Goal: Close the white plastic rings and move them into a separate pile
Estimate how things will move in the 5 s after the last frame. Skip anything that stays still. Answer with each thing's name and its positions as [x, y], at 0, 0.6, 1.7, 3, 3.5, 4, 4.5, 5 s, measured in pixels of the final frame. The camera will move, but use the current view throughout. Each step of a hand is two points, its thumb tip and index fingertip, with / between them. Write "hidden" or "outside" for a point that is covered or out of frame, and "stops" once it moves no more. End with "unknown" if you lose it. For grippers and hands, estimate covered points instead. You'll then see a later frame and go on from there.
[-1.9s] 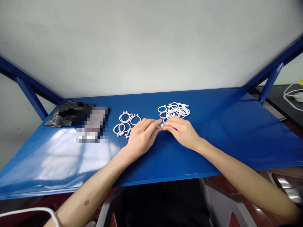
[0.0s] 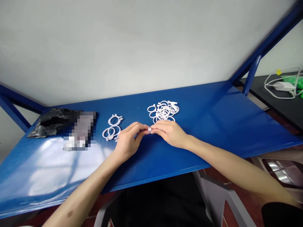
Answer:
white plastic ring: [116, 120] [116, 120] [145, 124] [150, 133] [149, 134] [148, 134] [148, 131] hidden
left hand: [146, 129]/[149, 130] [146, 129]/[148, 127] [145, 124]/[145, 120] [148, 128]/[148, 131] [146, 130]/[148, 135] [145, 130]/[147, 135] [146, 129]/[147, 133] [119, 118]/[117, 118]
right hand: [152, 130]/[149, 133] [152, 128]/[150, 131] [150, 129]/[150, 128] [153, 131]/[150, 131] [154, 134]/[149, 132] [154, 134]/[149, 134] [152, 132]/[150, 133] [161, 100]/[162, 102]

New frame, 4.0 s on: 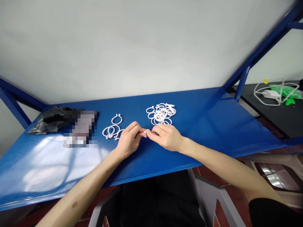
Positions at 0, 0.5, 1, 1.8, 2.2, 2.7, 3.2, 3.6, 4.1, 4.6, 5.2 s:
white plastic ring: [116, 120] [116, 120] [117, 119] [146, 127] [148, 130] [148, 129] hidden hidden hidden hidden hidden
white plastic ring: [120, 135] [120, 135] [120, 135] [120, 135] [120, 135] [120, 135] [120, 135] [120, 135] [132, 127] [141, 133] [145, 127]
left hand: [144, 130]/[145, 135] [145, 128]/[145, 132] [118, 118]/[117, 118] [144, 124]/[143, 122] [145, 127]/[147, 127] [145, 125]/[148, 126] [122, 124]/[129, 119] [126, 130]/[126, 131] [130, 123]/[130, 123] [143, 127]/[142, 129] [144, 126]/[146, 125]
right hand: [151, 133]/[147, 134] [149, 132]/[148, 132] [159, 102]/[160, 104] [149, 126]/[144, 123] [152, 129]/[147, 125] [150, 128]/[147, 124] [168, 102]/[166, 100] [165, 103]/[163, 100] [164, 105]/[161, 103] [146, 135]/[143, 135] [147, 128]/[148, 130]

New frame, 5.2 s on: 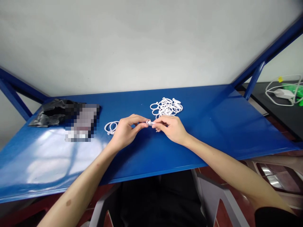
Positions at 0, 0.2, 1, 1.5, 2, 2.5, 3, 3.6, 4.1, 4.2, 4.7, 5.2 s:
white plastic ring: [115, 127] [115, 127] [118, 126] [120, 125] [127, 122] [141, 131] [142, 130] [152, 129] [154, 123] [152, 123] [153, 126] [152, 129]
white plastic ring: [110, 128] [110, 128] hidden hidden [128, 121] [138, 125] [140, 119] [136, 118] [133, 119] stops
left hand: [149, 123]/[150, 122] [151, 125]/[151, 128] [125, 117]/[132, 111] [123, 121]/[126, 120] [129, 117]/[131, 118] [141, 119]/[137, 129] [142, 113]/[143, 121] [135, 116]/[136, 118] [149, 125]/[148, 121] [147, 122]/[145, 118] [149, 122]/[147, 124] [148, 125]/[150, 128]
right hand: [152, 125]/[152, 127] [151, 126]/[151, 130] [164, 107]/[164, 108] [167, 107]/[165, 107] [162, 107]/[159, 108] [149, 129]/[142, 125] [146, 132]/[147, 122] [148, 127]/[150, 126] [155, 120]/[148, 117] [153, 122]/[148, 119] [152, 123]/[154, 126] [150, 130]/[149, 132]

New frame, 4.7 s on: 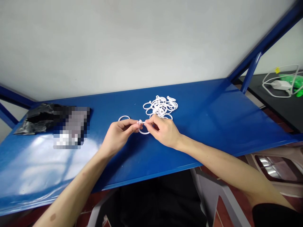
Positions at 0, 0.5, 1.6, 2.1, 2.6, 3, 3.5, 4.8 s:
white plastic ring: [124, 120] [124, 120] [132, 125] [145, 134] [147, 131] [147, 133] [148, 131] hidden
left hand: [141, 123]/[141, 126] [142, 126]/[144, 130] [129, 121]/[127, 124] [138, 122]/[140, 126] [145, 127]/[146, 128] [143, 129]/[146, 132] [145, 127]/[146, 130] [134, 121]/[134, 116]
right hand: [145, 124]/[147, 127] [143, 131]/[143, 134] [160, 114]/[158, 115] [147, 129]/[142, 129] [150, 127]/[146, 126] [152, 130]/[146, 127] [150, 126]/[147, 125] [157, 117]/[156, 118]

